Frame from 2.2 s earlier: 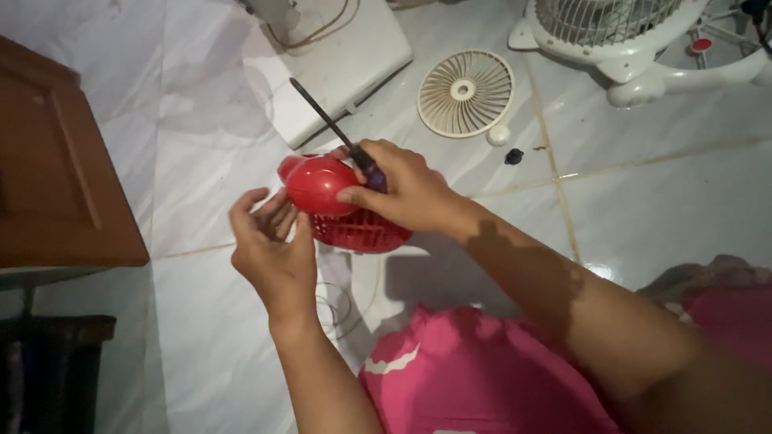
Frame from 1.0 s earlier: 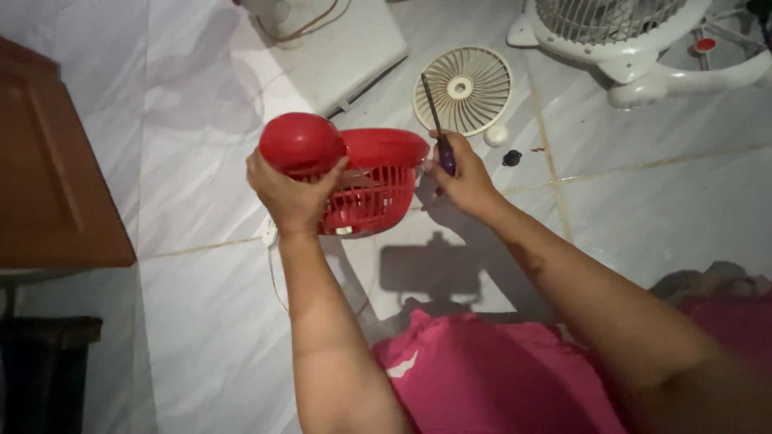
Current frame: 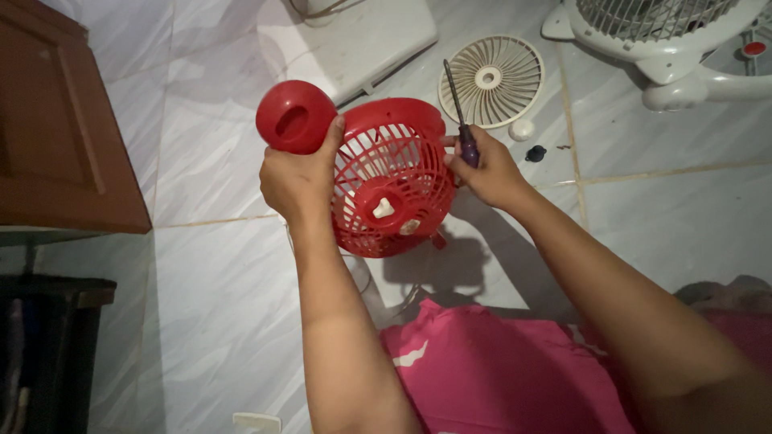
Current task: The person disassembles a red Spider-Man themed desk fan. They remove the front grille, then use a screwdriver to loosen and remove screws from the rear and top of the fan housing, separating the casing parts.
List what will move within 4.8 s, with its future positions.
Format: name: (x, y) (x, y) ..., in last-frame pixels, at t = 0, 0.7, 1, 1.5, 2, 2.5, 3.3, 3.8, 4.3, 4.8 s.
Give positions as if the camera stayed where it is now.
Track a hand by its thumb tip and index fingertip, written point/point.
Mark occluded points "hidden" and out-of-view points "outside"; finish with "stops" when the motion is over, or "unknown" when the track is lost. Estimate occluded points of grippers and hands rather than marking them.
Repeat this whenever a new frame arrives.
red Spider-Man desk fan: (380, 175) (402, 172) (415, 194) (407, 196) (408, 192) (424, 195) (408, 159) (408, 143) (403, 132) (404, 134)
purple-handled screwdriver: (462, 121) (465, 106) (428, 107) (428, 113) (460, 113) (486, 108) (427, 260) (425, 271) (562, 167) (590, 137)
left hand: (341, 122)/(297, 145) (352, 131)/(350, 110) (383, 128)/(383, 106) (370, 133)/(380, 118) (392, 147)/(392, 120) (426, 151)/(392, 114) (397, 189)/(363, 154) (395, 188)/(359, 149) (391, 180)/(356, 146) (390, 183)/(357, 149)
right hand: (447, 159)/(458, 152) (432, 181)/(446, 100) (388, 188)/(403, 90) (385, 189)/(403, 97) (407, 196)/(422, 101) (432, 177)/(454, 109) (439, 274)/(430, 266) (437, 284)/(430, 273) (555, 173)/(559, 161) (578, 156)/(584, 153)

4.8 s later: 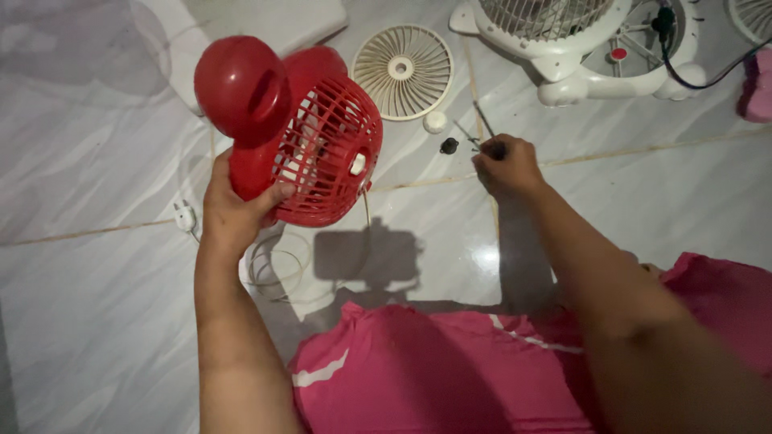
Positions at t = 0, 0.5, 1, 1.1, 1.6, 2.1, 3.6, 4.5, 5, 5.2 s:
red Spider-Man desk fan: (304, 133) (301, 148) (298, 192) (304, 191) (291, 194) (295, 183) (298, 183) (260, 159) (247, 167) (252, 168)
purple-handled screwdriver: (492, 136) (473, 97) (375, 131) (370, 137) (355, 137) (368, 138) (367, 136) (355, 185) (332, 180) (332, 182)
left hand: (291, 189)/(251, 149) (284, 131)/(228, 110) (219, 147)/(220, 148) (232, 147)/(227, 147) (200, 145)/(190, 136) (278, 170)/(252, 155) (280, 163)/(253, 147) (236, 148)/(224, 133) (223, 153)/(209, 139) (230, 174)/(216, 143)
right hand: (482, 154)/(487, 151) (458, 115)/(466, 105) (389, 137)/(374, 132) (388, 135)/(378, 138) (366, 138)/(362, 137) (379, 146)/(381, 156) (379, 155)/(384, 131) (384, 193)/(372, 173) (362, 192)/(352, 172) (358, 192)/(347, 168)

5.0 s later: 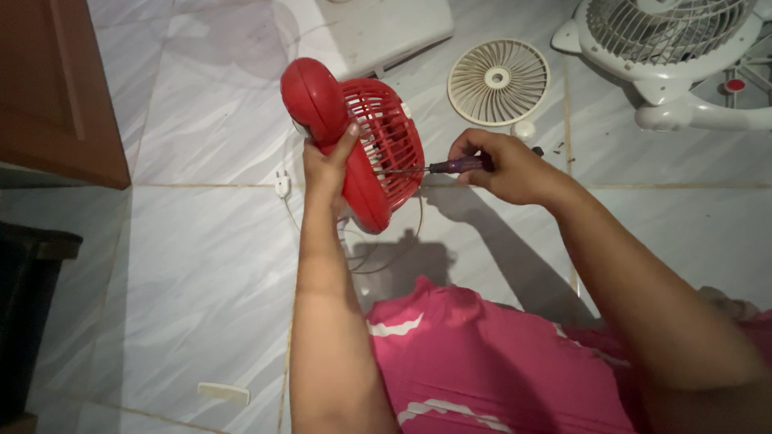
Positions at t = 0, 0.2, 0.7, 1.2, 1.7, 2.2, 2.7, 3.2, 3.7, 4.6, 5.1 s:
purple-handled screwdriver: (439, 168) (438, 169) (424, 178) (413, 191) (408, 190) (402, 178) (404, 176) (401, 177) (418, 165) stops
left hand: (352, 131)/(338, 120) (354, 150)/(345, 123) (359, 159)/(346, 125) (360, 162)/(349, 126) (351, 154)/(340, 124) (359, 157)/(326, 128) (377, 186)/(322, 122) (378, 186)/(375, 167) (375, 177)/(374, 169) stops
right hand: (464, 183)/(458, 163) (460, 182)/(455, 159) (454, 184)/(441, 168) (445, 196)/(427, 179) (437, 203)/(429, 190) (410, 189)/(427, 165) (432, 179)/(414, 169) (426, 168)/(419, 160) (443, 142)/(456, 174) (442, 147)/(461, 160) (440, 167)/(447, 149)

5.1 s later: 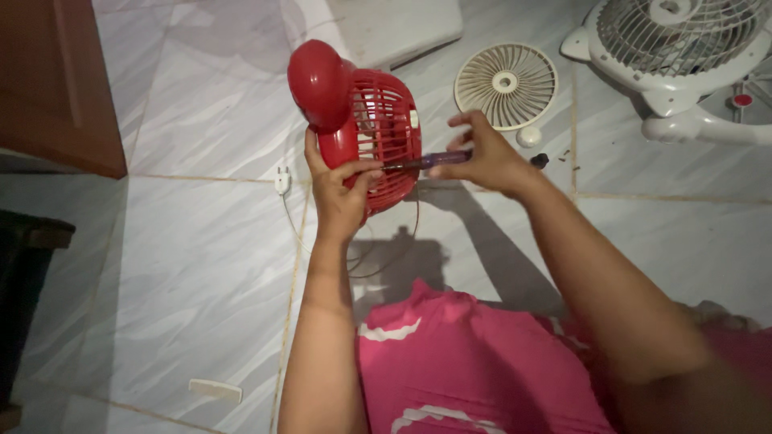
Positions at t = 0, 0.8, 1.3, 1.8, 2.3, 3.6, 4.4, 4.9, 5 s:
red Spider-Man desk fan: (362, 129) (367, 146) (366, 147) (371, 152) (385, 149) (391, 160) (450, 175) (441, 157) (445, 161)
purple-handled screwdriver: (422, 162) (421, 170) (426, 164) (452, 140) (442, 137) (458, 152) (521, 163) (510, 146) (511, 148)
left hand: (379, 171)/(377, 161) (358, 175)/(348, 142) (362, 177)/(348, 143) (371, 184)/(355, 145) (376, 233)/(377, 183) (403, 134)/(348, 98) (469, 112)/(450, 72) (444, 97)/(439, 96) (436, 103)/(430, 101)
right hand: (446, 162)/(454, 144) (445, 168)/(446, 166) (440, 177)/(430, 159) (438, 144)/(452, 135) (407, 182)/(404, 133) (470, 176)/(462, 155) (530, 182)/(524, 169) (515, 159)/(509, 145) (518, 154)/(508, 150)

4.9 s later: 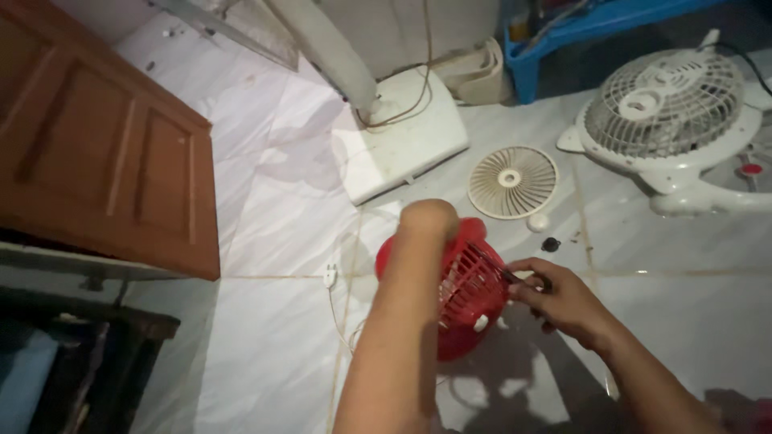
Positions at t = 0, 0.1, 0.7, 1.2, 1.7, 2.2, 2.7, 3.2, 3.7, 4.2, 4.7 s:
red Spider-Man desk fan: (452, 287) (457, 290) (461, 290) (460, 291) (449, 323) (460, 311) (459, 327) (440, 330) (381, 333) (351, 313) (351, 313)
purple-handled screwdriver: (510, 277) (512, 278) (511, 285) (509, 292) (497, 308) (510, 302) (510, 306) (530, 294) (439, 416) (397, 412) (477, 377)
left hand: (447, 239)/(445, 236) (441, 244)/(438, 241) (452, 251)/(440, 253) (450, 255)/(439, 250) (437, 300)/(424, 285) (445, 305)/(438, 274) (444, 317)/(437, 287) (412, 288)/(409, 280) (344, 263)/(369, 255) (331, 349)/(337, 335) (347, 338)/(336, 314)
right hand: (515, 289)/(511, 275) (517, 285)/(512, 279) (513, 297)/(519, 297) (518, 291)/(511, 311) (505, 327)/(506, 319) (536, 319)/(527, 310) (523, 320)/(522, 311) (525, 317)/(534, 318) (449, 428)/(442, 422) (403, 413)/(408, 411) (487, 398)/(489, 393)

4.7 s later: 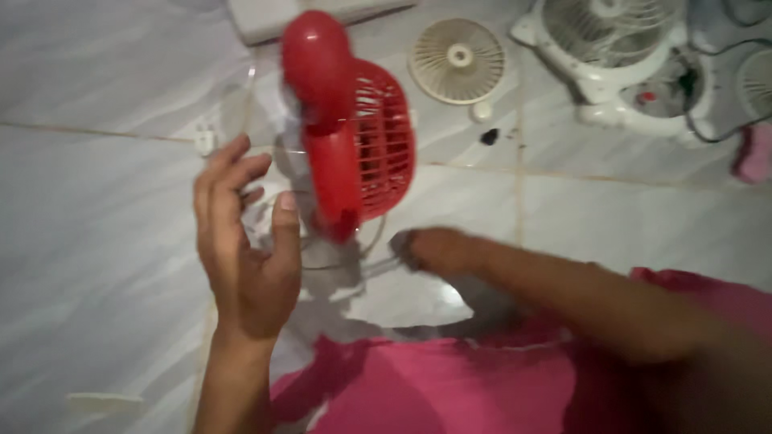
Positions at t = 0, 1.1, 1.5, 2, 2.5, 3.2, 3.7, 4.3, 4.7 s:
red Spider-Man desk fan: (353, 135) (401, 167) (470, 188) (431, 187) (469, 156) (456, 159) (428, 182) (417, 189) (432, 158)
purple-handled screwdriver: (402, 251) (484, 126) (488, 185) (499, 157) (589, 145) (570, 152) (493, 199) (458, 207) (488, 187)
left hand: (286, 203)/(265, 164) (411, 173)/(385, 152) (430, 180)/(431, 168) (452, 182)/(441, 167) (534, 163)/(522, 134) (497, 161)/(488, 131) (405, 178)/(380, 144) (406, 188)/(367, 174) (358, 174)/(358, 167)
right hand: (412, 270)/(413, 265) (472, 150)/(471, 132) (460, 240)/(489, 152) (462, 190)/(478, 160) (554, 154)/(547, 138) (529, 160)/(531, 144) (464, 185)/(473, 165) (422, 223)/(445, 160) (440, 202)/(468, 140)

